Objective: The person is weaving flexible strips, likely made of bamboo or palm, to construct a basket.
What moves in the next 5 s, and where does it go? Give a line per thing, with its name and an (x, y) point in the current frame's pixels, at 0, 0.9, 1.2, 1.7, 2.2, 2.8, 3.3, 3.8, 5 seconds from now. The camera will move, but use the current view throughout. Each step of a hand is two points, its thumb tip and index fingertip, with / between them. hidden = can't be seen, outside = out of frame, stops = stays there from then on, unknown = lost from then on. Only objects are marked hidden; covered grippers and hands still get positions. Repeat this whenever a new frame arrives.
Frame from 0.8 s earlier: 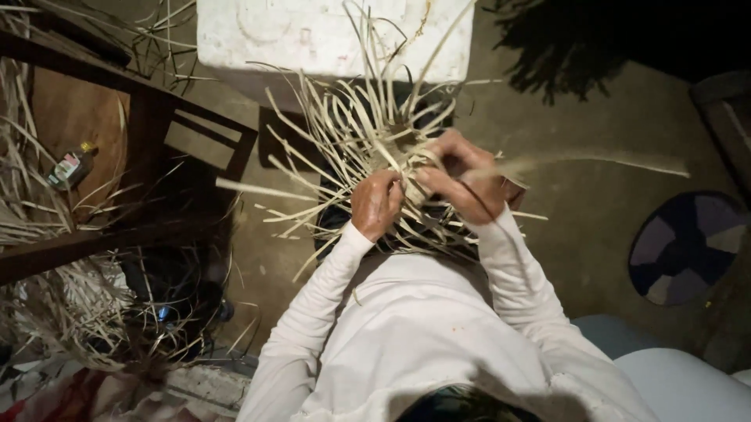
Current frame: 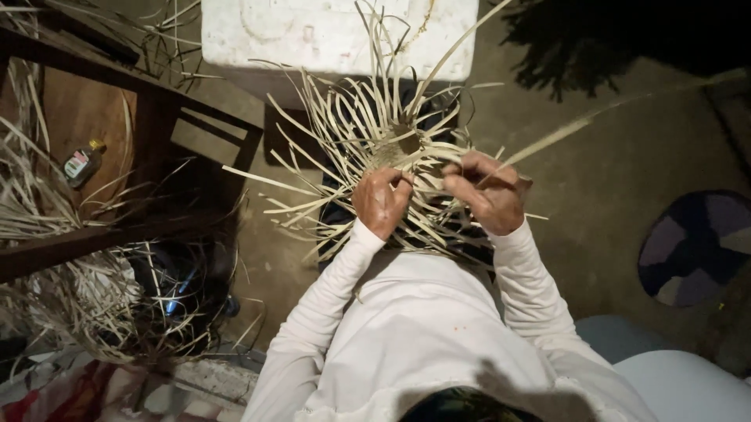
partly woven palm-strip basket: (401, 164) (410, 170) stops
left hand: (406, 181)/(402, 186) (412, 188)/(409, 193) (411, 186)/(409, 187) (407, 180)/(405, 186) (414, 182)/(407, 189) (420, 190)/(416, 195) (414, 183)/(411, 183) stops
right hand: (439, 184)/(440, 176) (434, 178)/(438, 177) (424, 183)/(431, 171) (434, 203)/(435, 192) (438, 199)/(443, 201) (438, 179)/(448, 177) (450, 188)/(453, 178) (426, 176)/(428, 163) (435, 196)/(445, 197)

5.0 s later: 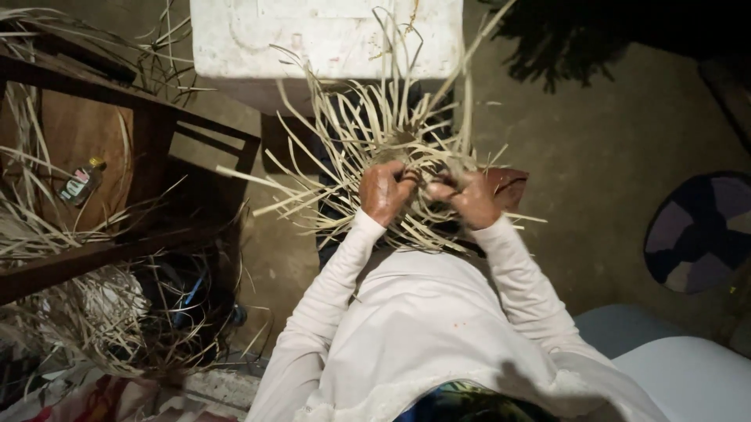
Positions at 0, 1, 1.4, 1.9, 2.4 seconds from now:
left hand: (413, 176)/(409, 181) (412, 176)/(405, 173) (408, 171)/(402, 165) (363, 147)/(355, 157) (387, 193)/(386, 190)

